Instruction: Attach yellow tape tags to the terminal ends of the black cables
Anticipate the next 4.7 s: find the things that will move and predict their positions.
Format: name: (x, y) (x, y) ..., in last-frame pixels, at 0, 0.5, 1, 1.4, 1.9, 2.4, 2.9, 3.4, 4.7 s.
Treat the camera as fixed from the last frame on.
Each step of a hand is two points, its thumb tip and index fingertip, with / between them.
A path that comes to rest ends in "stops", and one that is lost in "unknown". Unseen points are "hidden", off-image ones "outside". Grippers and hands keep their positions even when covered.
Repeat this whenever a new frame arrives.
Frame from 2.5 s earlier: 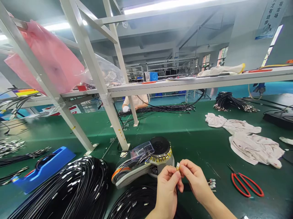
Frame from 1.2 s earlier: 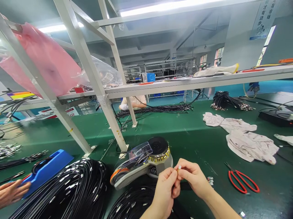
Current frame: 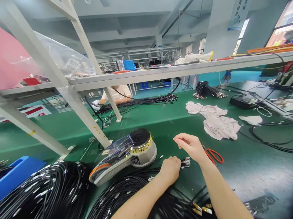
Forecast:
black cable with metal terminal: hidden (166, 181) (143, 169) (138, 169) (148, 173) (155, 170) (150, 166) (148, 169) (147, 169)
yellow tape tag: hidden hidden (150, 133) (148, 137) (145, 145) (160, 143) (156, 143) (154, 144) (149, 158)
left hand: (180, 166)/(181, 168) (166, 188)/(171, 179) (142, 161)/(143, 161) (138, 158)/(138, 159) (150, 167)/(148, 166) (156, 162)/(155, 172) (152, 162)/(150, 171) (150, 164)/(148, 173) (149, 159)/(148, 163)
right hand: (176, 140)/(174, 142) (160, 145)/(160, 147) (146, 128)/(149, 133) (145, 125)/(148, 126) (145, 155)/(147, 145) (155, 156)/(159, 143) (151, 154)/(155, 144) (150, 156)/(155, 145) (150, 157)/(151, 163)

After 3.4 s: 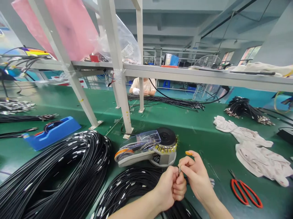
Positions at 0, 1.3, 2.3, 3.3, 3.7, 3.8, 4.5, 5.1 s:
black cable with metal terminal: (178, 177) (178, 176) (179, 178) (175, 179) (177, 181) (178, 182) (178, 182) (182, 183)
yellow tape tag: (189, 153) (182, 165) (181, 168) (178, 171) (181, 173) (181, 171) (182, 170) (184, 177)
left hand: (180, 172)/(176, 181) (182, 167)/(178, 170) (182, 169)/(180, 173) (174, 169)/(175, 178) (178, 166)/(178, 175) (181, 169)/(178, 172) (182, 170)/(179, 176) (183, 172)/(183, 182)
right hand: (183, 164)/(188, 154) (184, 166)/(182, 172) (184, 166)/(185, 175) (182, 166)/(178, 169) (186, 169)/(183, 168) (185, 167)/(184, 171) (183, 166)/(183, 172) (186, 172)/(183, 173)

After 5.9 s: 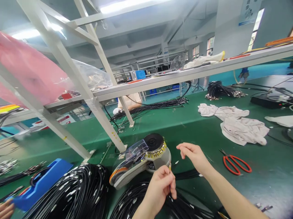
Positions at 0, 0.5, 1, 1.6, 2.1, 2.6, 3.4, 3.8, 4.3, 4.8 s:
black cable with metal terminal: hidden hidden (191, 169) (162, 174) (158, 172) (159, 173) (158, 180) (160, 177) (162, 179) (162, 175)
yellow tape tag: hidden hidden hidden hidden (165, 141) (163, 133) (162, 152) (158, 155) stops
left hand: (177, 181)/(177, 185) (196, 176)/(198, 174) (191, 170)/(193, 164) (158, 160)/(165, 170) (155, 161)/(160, 165) (157, 164)/(163, 167) (159, 173)/(158, 182) (162, 167)/(163, 174) stops
right hand: (180, 146)/(177, 149) (205, 137)/(200, 137) (197, 139)/(193, 139) (168, 148)/(168, 148) (160, 135)/(164, 138) (163, 136)/(163, 132) (159, 162)/(162, 152) (160, 164)/(159, 155) (165, 171)/(158, 157) (163, 167)/(159, 157)

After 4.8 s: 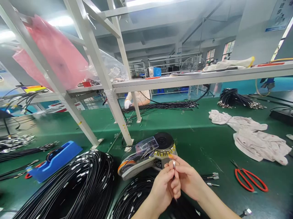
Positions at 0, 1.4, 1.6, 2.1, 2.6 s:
yellow tape tag: (171, 156) (171, 164) stops
left hand: (175, 168)/(177, 176) (174, 165)/(173, 169) (174, 166)/(173, 170) (175, 166)/(174, 171) (175, 166)/(176, 172)
right hand: (176, 168)/(172, 158) (172, 163)/(174, 167) (172, 163)/(174, 169) (172, 165)/(174, 170) (172, 166)/(174, 171)

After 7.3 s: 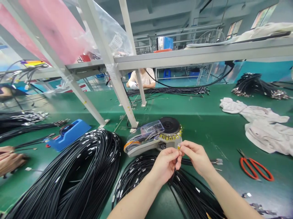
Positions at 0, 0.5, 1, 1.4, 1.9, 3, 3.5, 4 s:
left hand: (180, 152)/(179, 155) (182, 151)/(177, 157) (183, 154)/(177, 158) (184, 154)/(178, 158) (180, 151)/(179, 154) (178, 151)/(176, 153) (179, 150)/(176, 152) (174, 148)/(174, 151)

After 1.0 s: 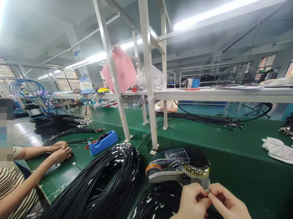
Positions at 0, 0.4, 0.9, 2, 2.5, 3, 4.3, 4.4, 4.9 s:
black cable with metal terminal: (207, 202) (208, 203) (206, 204) (205, 208) (206, 205) (204, 204) (206, 204) (206, 205) (207, 208)
yellow tape tag: (209, 192) (209, 193) (208, 190) (207, 191) (206, 187) (204, 187) (204, 187) (204, 188) (205, 191)
left hand: (214, 200)/(206, 203) (216, 200)/(207, 202) (210, 193)/(209, 198) (207, 192)/(205, 195) (209, 191)/(205, 194) (202, 187)/(202, 192) (210, 191)/(201, 192) (211, 192)/(201, 192) (210, 194)/(201, 194)

